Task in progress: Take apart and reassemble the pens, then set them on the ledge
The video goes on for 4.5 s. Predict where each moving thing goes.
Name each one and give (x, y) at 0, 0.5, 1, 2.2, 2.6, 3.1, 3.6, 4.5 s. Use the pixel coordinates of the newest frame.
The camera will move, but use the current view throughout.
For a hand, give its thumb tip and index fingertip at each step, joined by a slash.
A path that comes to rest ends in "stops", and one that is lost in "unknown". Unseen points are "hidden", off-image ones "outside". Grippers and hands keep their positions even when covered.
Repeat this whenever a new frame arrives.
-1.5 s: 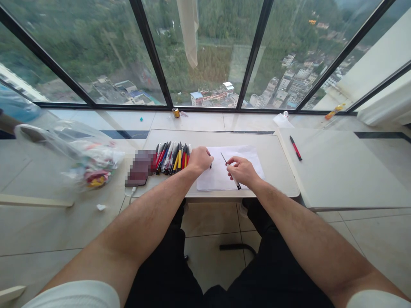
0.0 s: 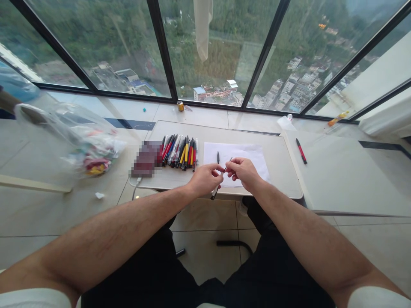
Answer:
white pen barrel with black clicker: (216, 189) (212, 190) (209, 190) (219, 186) (216, 184) (217, 183) (218, 183) (221, 170)
thin ink refill: (228, 164) (223, 164) (219, 162) (229, 158) (239, 156) (235, 155) (232, 162) (232, 160)
left hand: (225, 178)/(227, 174) (222, 174)/(220, 175) (219, 173)/(216, 174) (229, 169)/(227, 171) (225, 166)/(224, 169) (225, 165)/(223, 168) (224, 165)/(223, 168) (219, 155)/(215, 156)
right hand: (225, 164)/(229, 167) (230, 152)/(232, 155) (227, 159)/(230, 158) (228, 164)/(230, 164) (240, 157)/(240, 158) (236, 159)/(238, 159) (232, 159)/(233, 160) (221, 171)/(223, 172)

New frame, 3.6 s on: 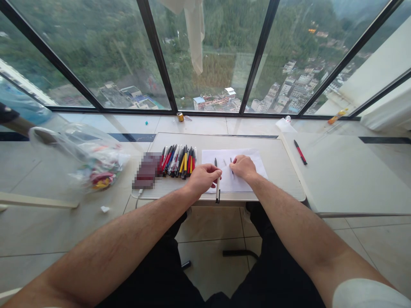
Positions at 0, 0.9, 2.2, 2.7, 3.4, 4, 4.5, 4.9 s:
white pen barrel with black clicker: (218, 190) (221, 177) (243, 168) stops
left hand: (223, 172)/(222, 174) (217, 162)/(214, 163) (185, 156)/(184, 158) (187, 155)/(185, 158) (193, 157)/(192, 158) (196, 160)/(196, 162) stops
right hand: (232, 165)/(233, 166) (220, 178)/(222, 179) (275, 158)/(277, 160) (272, 157)/(274, 159) (266, 156)/(269, 158) (263, 158)/(264, 160) (251, 163)/(252, 165) (242, 168)/(248, 171)

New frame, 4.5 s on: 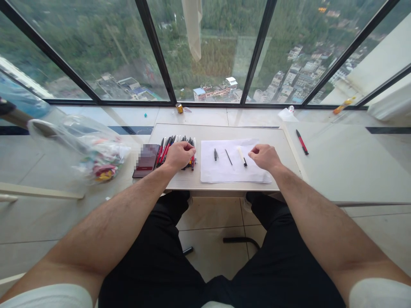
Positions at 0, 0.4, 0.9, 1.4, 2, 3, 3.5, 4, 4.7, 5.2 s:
white pen barrel with black clicker: (243, 158) (243, 158) (242, 155) (221, 168) (212, 170) (212, 172) (211, 172) (210, 172) (208, 169) (201, 166)
thin ink refill: (229, 157) (229, 157) (229, 157) (229, 157) (229, 157) (233, 144) (228, 151) (221, 158) (224, 152) (212, 146)
left hand: (196, 151)/(194, 153) (197, 151)/(196, 153) (199, 151)/(198, 154) (222, 160)/(218, 162) (217, 162)/(212, 164) (220, 164)/(218, 166) (221, 165)/(220, 166) (221, 166)/(219, 166) (219, 163)/(219, 159) (210, 158)/(210, 154)
right hand: (250, 154)/(252, 156) (242, 159)/(248, 161) (244, 161)/(248, 162) (221, 172)/(226, 176) (230, 157)/(231, 160) (232, 144)/(235, 140) (228, 150)/(231, 149) (225, 154)/(226, 156) (224, 153)/(223, 155) (221, 153)/(220, 154)

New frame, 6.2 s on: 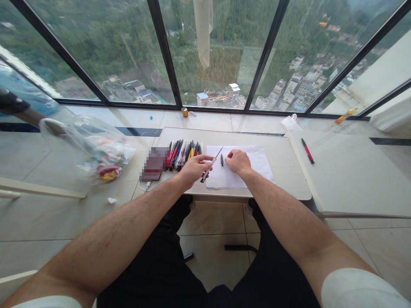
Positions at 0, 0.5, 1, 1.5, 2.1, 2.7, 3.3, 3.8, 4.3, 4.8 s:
black pen grip tip: (222, 160) (222, 160) (222, 160) (222, 160) (222, 160) (222, 160) (219, 161) (238, 144) (243, 146) (241, 147)
thin ink refill: (219, 152) (222, 154) (224, 154) (231, 155) (228, 157) (226, 158) (218, 149) (224, 152) (229, 156) (228, 156)
tiny pen spring: hidden hidden (233, 150) (237, 149) (231, 155) (226, 157) hidden hidden hidden hidden
left hand: (215, 164)/(215, 160) (218, 166)/(218, 163) (221, 165)/(220, 162) (224, 167)/(224, 164) (224, 166)/(224, 163) (223, 166)/(223, 162) (214, 161)/(214, 157) (218, 164)/(219, 160) (223, 167)/(224, 163) (223, 167)/(224, 163)
right hand: (228, 158)/(228, 159) (232, 160)/(235, 160) (233, 153)/(232, 150) (239, 146)/(241, 147) (232, 152)/(233, 153) (227, 154)/(228, 154) (216, 159)/(223, 160) (237, 146)/(239, 147) (241, 145)/(244, 147) (238, 147)/(240, 148)

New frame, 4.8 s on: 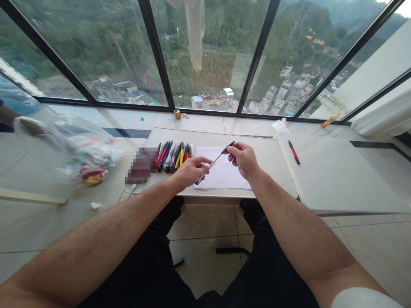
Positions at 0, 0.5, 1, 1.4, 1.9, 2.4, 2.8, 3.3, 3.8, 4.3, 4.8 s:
black pen grip tip: (228, 148) (218, 156) (221, 157) (221, 157) (218, 159) stops
right hand: (227, 148)/(229, 150) (218, 156)/(220, 154) (218, 158)/(220, 157) (218, 158)/(220, 157) (217, 160)/(219, 158) (215, 158)/(223, 161) (217, 156)/(223, 160) (220, 155)/(224, 156) (220, 154)/(224, 158) (221, 150)/(228, 158) (220, 153)/(225, 157)

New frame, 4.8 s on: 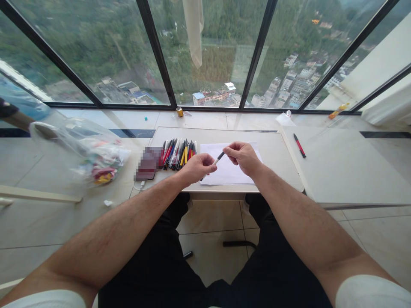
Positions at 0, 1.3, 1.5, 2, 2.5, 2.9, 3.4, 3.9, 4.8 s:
white pen barrel with black clicker: (211, 168) (211, 164) (211, 167) (229, 151) (229, 141) (231, 140) (231, 144) (238, 140) (246, 146)
black pen grip tip: (221, 155) (218, 144) (220, 145) (219, 153) (218, 162) (220, 160) (222, 162) (224, 159) (231, 151)
left hand: (219, 168)/(215, 166) (219, 157)/(216, 160) (221, 159)/(216, 162) (216, 155)/(217, 157) (220, 160)/(218, 162) (222, 161)/(219, 162) (222, 164)/(219, 164) (221, 162)/(220, 164) (213, 178)/(218, 172)
right hand: (223, 148)/(228, 153) (223, 151)/(223, 148) (223, 157)/(215, 151) (224, 150)/(224, 147) (220, 155)/(223, 155) (223, 150)/(226, 146) (227, 145)/(233, 134) (228, 145)/(230, 149) (230, 152)/(230, 152)

